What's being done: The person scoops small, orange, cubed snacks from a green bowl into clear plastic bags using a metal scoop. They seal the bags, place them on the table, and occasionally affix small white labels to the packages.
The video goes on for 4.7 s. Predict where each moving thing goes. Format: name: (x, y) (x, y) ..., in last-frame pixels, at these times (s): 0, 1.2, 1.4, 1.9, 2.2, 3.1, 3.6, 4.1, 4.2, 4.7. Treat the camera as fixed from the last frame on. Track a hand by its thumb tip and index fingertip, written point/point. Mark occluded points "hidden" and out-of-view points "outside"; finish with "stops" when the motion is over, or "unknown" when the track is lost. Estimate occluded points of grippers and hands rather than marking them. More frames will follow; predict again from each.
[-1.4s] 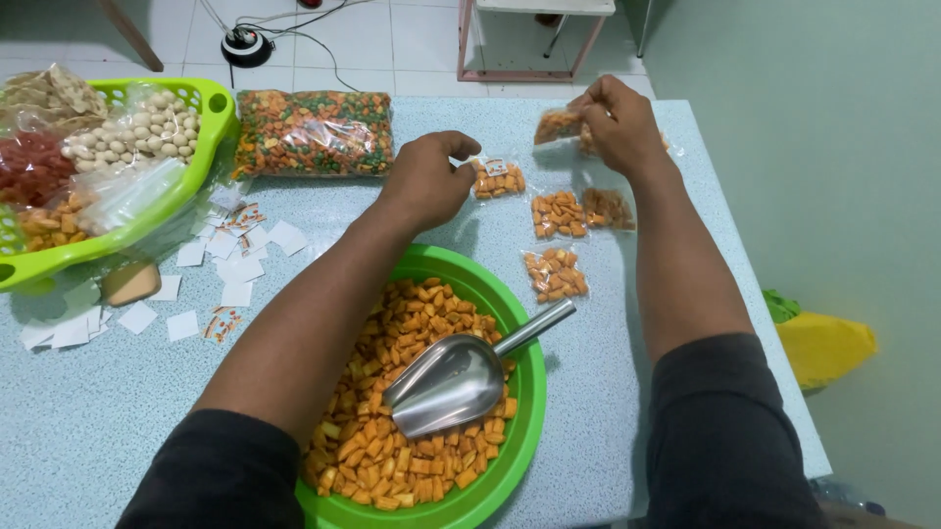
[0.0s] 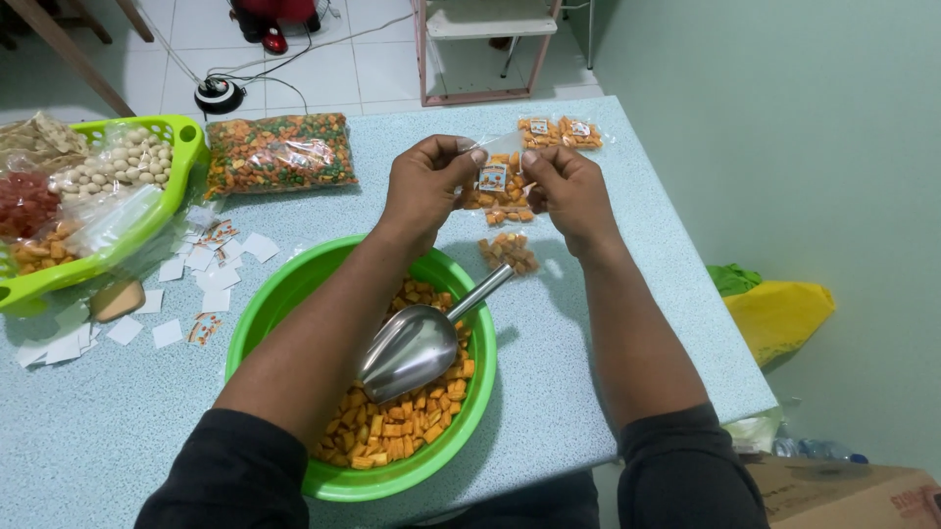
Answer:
labeled snack packet: (497, 178) (501, 170) (497, 171) (495, 170) (496, 177) (498, 181) (520, 158) (488, 161) (488, 167) (486, 170)
left hand: (481, 154)/(478, 151) (488, 145)/(490, 144) (485, 144)/(487, 144) (483, 147)/(483, 144) (479, 149)/(483, 145) (480, 142)/(480, 150) (453, 175)/(453, 160) (434, 181)/(448, 162) stops
right hand: (525, 155)/(524, 170) (535, 143)/(539, 145) (534, 149)/(538, 145) (516, 167)/(522, 141) (514, 164)/(521, 152) (528, 150)/(523, 152) (540, 125)/(535, 131) (504, 135)/(500, 141) (500, 136)/(499, 142) (496, 141)/(506, 143)

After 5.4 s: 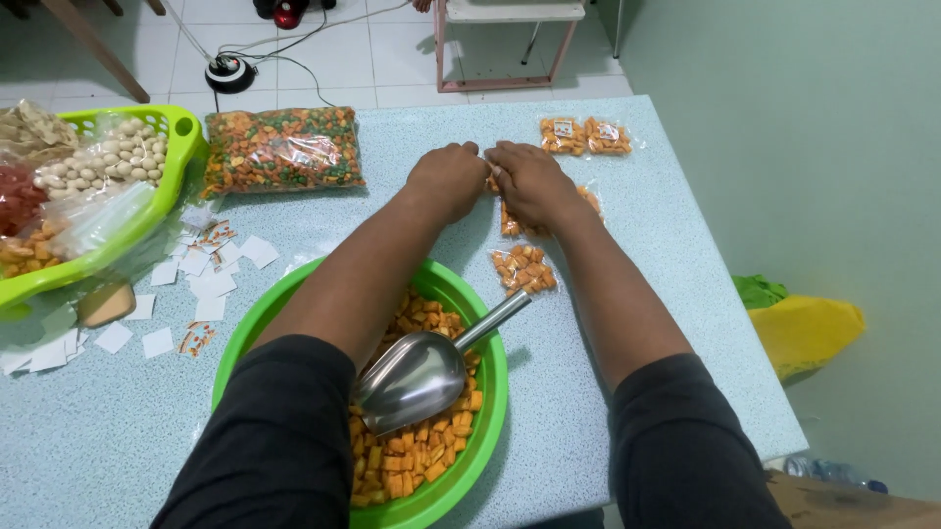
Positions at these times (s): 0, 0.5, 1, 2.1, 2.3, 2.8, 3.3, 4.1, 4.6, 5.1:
labeled snack packet: (562, 135) (562, 135) (562, 135) (562, 135) (558, 137) (551, 141) (545, 145) (592, 232) outside outside
unlabeled snack packet: (515, 222) (515, 222) (519, 255) (528, 330) stops
unlabeled snack packet: (588, 203) (588, 203) (538, 241) (576, 308) stops
unlabeled snack packet: (523, 269) (523, 269) (525, 310) (539, 396) stops
left hand: (467, 184)/(470, 177) (444, 171)/(451, 149) (384, 237)/(399, 205) (299, 315)/(313, 273) (300, 309)/(311, 270) (257, 311)/(261, 282) (236, 307)/(237, 285) (404, 428)/(410, 384) outside/(519, 480) (522, 520)/(504, 491)
right hand: (496, 163)/(487, 148) (549, 145)/(551, 137) (518, 242)/(542, 217) (575, 136)/(554, 108) (528, 185)/(513, 136) (523, 187)/(494, 153) (572, 130)/(551, 111) (622, 211)/(623, 208) outside/(569, 527) (522, 507)/(518, 495)

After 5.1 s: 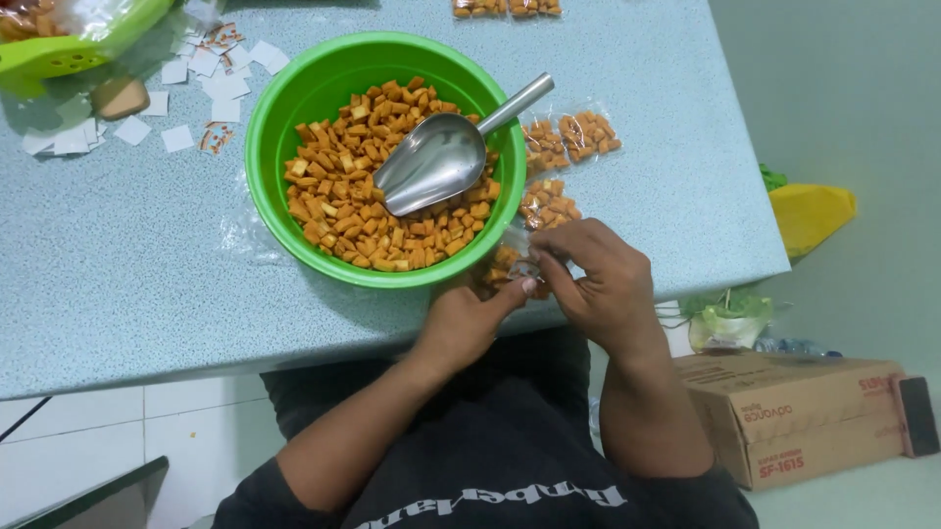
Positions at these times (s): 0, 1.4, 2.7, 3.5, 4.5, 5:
labeled snack packet: (516, 270) (571, 259) (587, 278) (570, 260) outside (573, 0)
left hand: (531, 283)/(512, 278) (548, 256)/(552, 257) (595, 291)/(564, 236) (581, 262)/(577, 247) (573, 288)/(580, 269) (578, 283)/(585, 265)
right hand: (534, 252)/(531, 242) (605, 265)/(604, 254) (634, 246)/(618, 248) (596, 255)/(594, 252) outside outside

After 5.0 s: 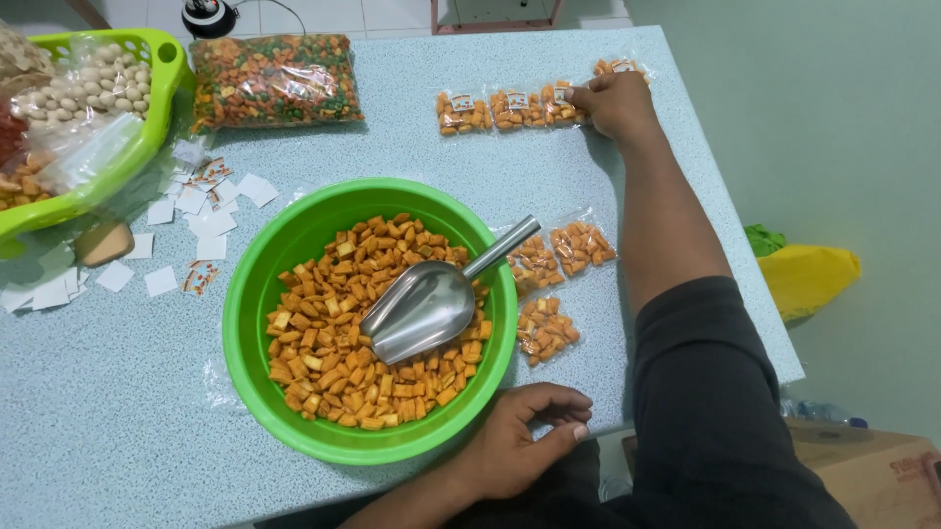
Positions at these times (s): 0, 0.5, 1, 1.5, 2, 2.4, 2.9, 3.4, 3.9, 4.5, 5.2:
labeled snack packet: (620, 69) (620, 69) (615, 76) (688, 136) (588, 407) (577, 431) (573, 411) (566, 411) (581, 398) (577, 410) (581, 403)
left hand: (585, 430)/(592, 404) (588, 429)/(595, 404) (585, 422)/(591, 400) (587, 426)/(592, 404) (601, 418)/(592, 374) (567, 399)/(570, 384) (577, 412)/(567, 380) (574, 404)/(566, 368) (561, 380)/(568, 375) (556, 365)/(565, 366) (597, 416)/(572, 355)
right hand: (565, 93)/(574, 101) (555, 86)/(556, 78) (622, 43)/(625, 56) (704, 111)/(707, 114) (629, 379)/(626, 392) (577, 431)/(598, 376) (567, 410)/(584, 382) (588, 379)/(591, 370) (623, 374)/(625, 366) (594, 398)/(598, 382) (627, 370)/(622, 369)

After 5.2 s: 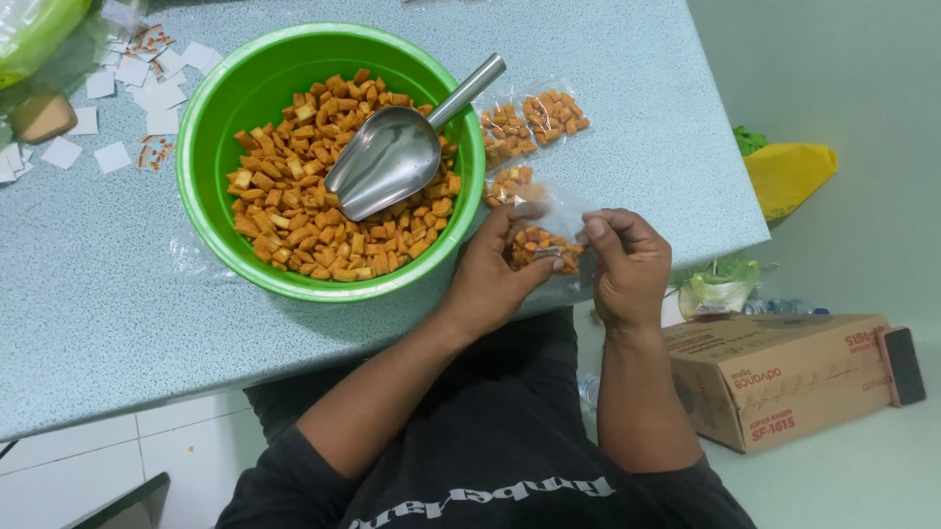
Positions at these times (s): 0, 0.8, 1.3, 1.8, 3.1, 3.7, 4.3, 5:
labeled snack packet: (545, 248) (553, 247) (555, 249) (554, 244) (560, 235) outside outside outside
left hand: (562, 262)/(538, 210) (544, 229)/(543, 226) (539, 234)/(534, 239) (538, 234)/(528, 241) (552, 239)/(536, 226) (545, 267)/(548, 253) (541, 258)/(545, 249) (544, 256)/(546, 246)
right hand: (592, 221)/(588, 223) (581, 249)/(587, 225) (578, 250)/(584, 223) (591, 242)/(579, 238) (571, 231)/(573, 218) outside outside outside

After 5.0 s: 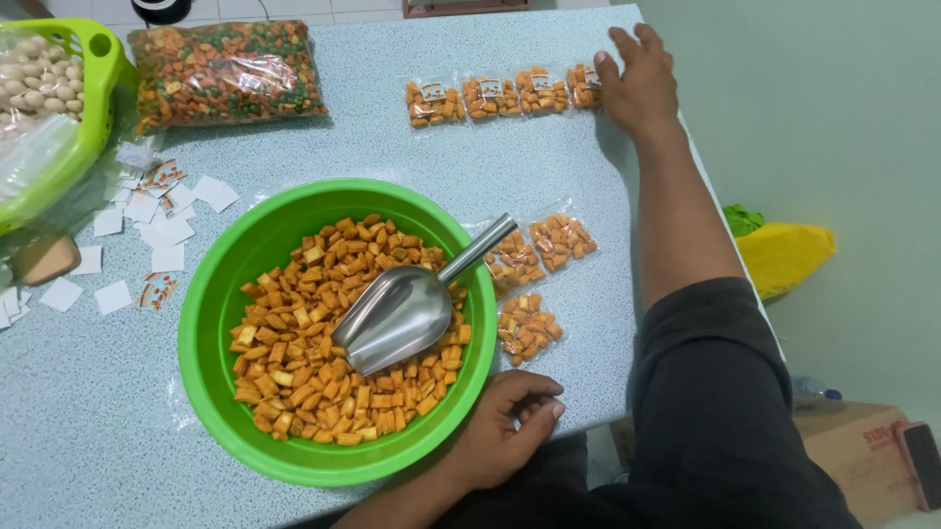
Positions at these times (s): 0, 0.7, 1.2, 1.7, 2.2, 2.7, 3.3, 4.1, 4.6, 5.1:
small printed paper label: (157, 291) (157, 291) (157, 291) (157, 291) (157, 291) (157, 291) (161, 295) (132, 311) (143, 309) (139, 319)
left hand: (560, 409)/(562, 395) (560, 415)/(562, 399) (557, 428)/(564, 411) outside (372, 523)/(374, 512) (125, 373)/(99, 354) (148, 317)/(131, 292) (121, 344)/(142, 290) (108, 347)/(130, 307) (121, 356)/(107, 298)
right hand: (601, 56)/(616, 37) (670, 140)/(652, 125) (587, 225)/(584, 209) (576, 219)/(581, 208) (583, 278)/(605, 248) (625, 330)/(629, 320) (587, 345)/(593, 322) (558, 361)/(562, 342) stops

